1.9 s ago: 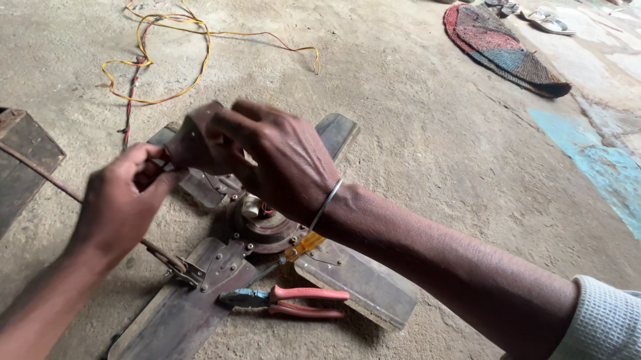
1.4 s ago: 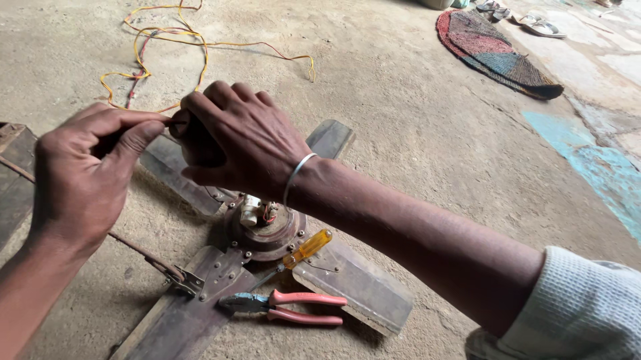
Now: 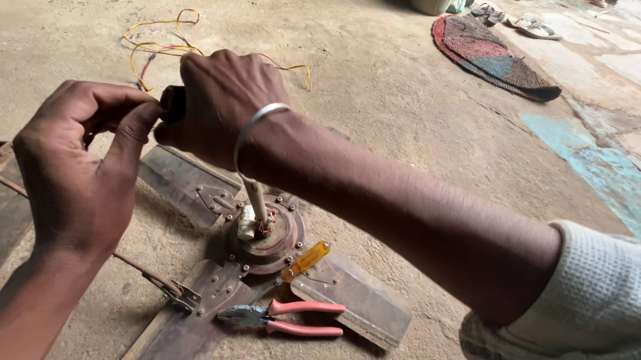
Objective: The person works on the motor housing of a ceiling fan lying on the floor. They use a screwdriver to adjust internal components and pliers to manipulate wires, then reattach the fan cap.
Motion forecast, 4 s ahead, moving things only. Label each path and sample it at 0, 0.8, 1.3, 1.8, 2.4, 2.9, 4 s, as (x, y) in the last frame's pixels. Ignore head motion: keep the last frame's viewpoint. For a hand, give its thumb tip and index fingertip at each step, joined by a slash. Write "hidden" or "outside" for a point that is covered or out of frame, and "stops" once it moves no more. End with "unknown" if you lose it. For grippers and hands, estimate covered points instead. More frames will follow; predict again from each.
brown cone-shaped fan cap: (176, 104) (237, 186) (245, 178) (248, 176) (251, 178) (265, 207) (256, 231)
red and black twisted wire: (158, 104) (199, 126) (177, 134) (168, 125) (177, 121) (213, 166) (189, 169)
left hand: (154, 107)/(142, 116) (184, 123)/(160, 111) (233, 137)/(234, 122) (224, 136)/(224, 144) (232, 134)/(226, 143) (256, 161)/(260, 160) (259, 169)/(263, 175)
right hand: (172, 135)/(211, 112) (219, 160)/(230, 149) (220, 172)/(225, 135) (221, 174)/(235, 139) (234, 177)/(244, 138) (244, 193)/(259, 150) (256, 210)/(253, 181)

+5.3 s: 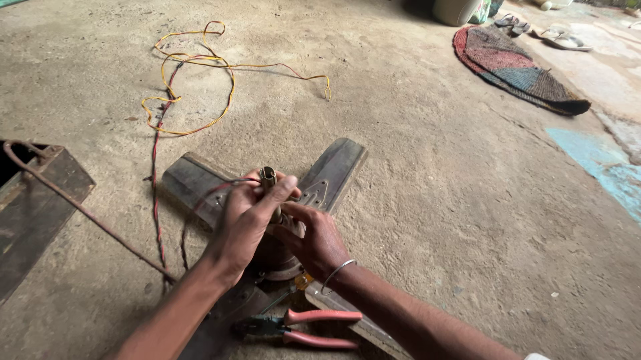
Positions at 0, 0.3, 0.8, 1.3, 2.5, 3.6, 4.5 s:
brown cone-shaped fan cap: (272, 250) (283, 253) (273, 234) (274, 235) (274, 235) (263, 233) (293, 168)
four-blade ceiling fan: (275, 266) (275, 266) (275, 266) (275, 266) (275, 266) (264, 249) (302, 217)
red and black twisted wire: (208, 194) (204, 195) (204, 195) (204, 195) (204, 195) (156, 164) (93, 39)
yellow-handled screwdriver: (299, 283) (299, 283) (299, 283) (297, 284) outside hidden hidden
left hand: (288, 183)/(293, 197) (283, 208)/(284, 197) (275, 266)/(265, 239) (303, 354)/(288, 275) outside (76, 206)/(49, 171) (182, 128)/(150, 99)
right hand: (272, 232)/(274, 209) (277, 228)/(272, 213) (283, 241)/(291, 231) (294, 289)/(289, 275) (307, 296)/(329, 302) (264, 190)/(271, 190) (255, 69)/(279, 83)

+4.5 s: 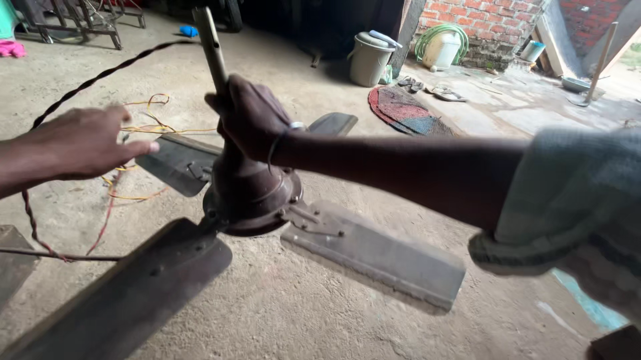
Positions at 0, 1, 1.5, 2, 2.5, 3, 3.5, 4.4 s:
brown cone-shaped fan cap: (243, 175) (272, 161) (273, 161) (281, 164) (291, 162) (288, 161) (285, 165) (285, 169)
four-blade ceiling fan: (250, 202) (277, 190) (278, 191) (286, 196) (294, 189) (293, 189) stops
red and black twisted wire: (95, 78) (110, 16) (157, 55) (180, 66) (161, 68) (150, 56) (190, 67) (223, 78)
left hand: (149, 153)/(119, 133) (78, 151)/(36, 120) (215, 117)/(199, 106) (220, 152)/(201, 176) (159, 173)/(122, 192) (145, 132)/(121, 142) (230, 154)/(206, 155) (239, 164)/(230, 179)
right hand: (208, 98)/(226, 109) (249, 63)/(261, 85) (253, 60)/(260, 83) (258, 73)/(265, 95) (278, 72)/(284, 91) (278, 64)/(282, 84) (271, 74)/(277, 90) (269, 77)/(278, 93)

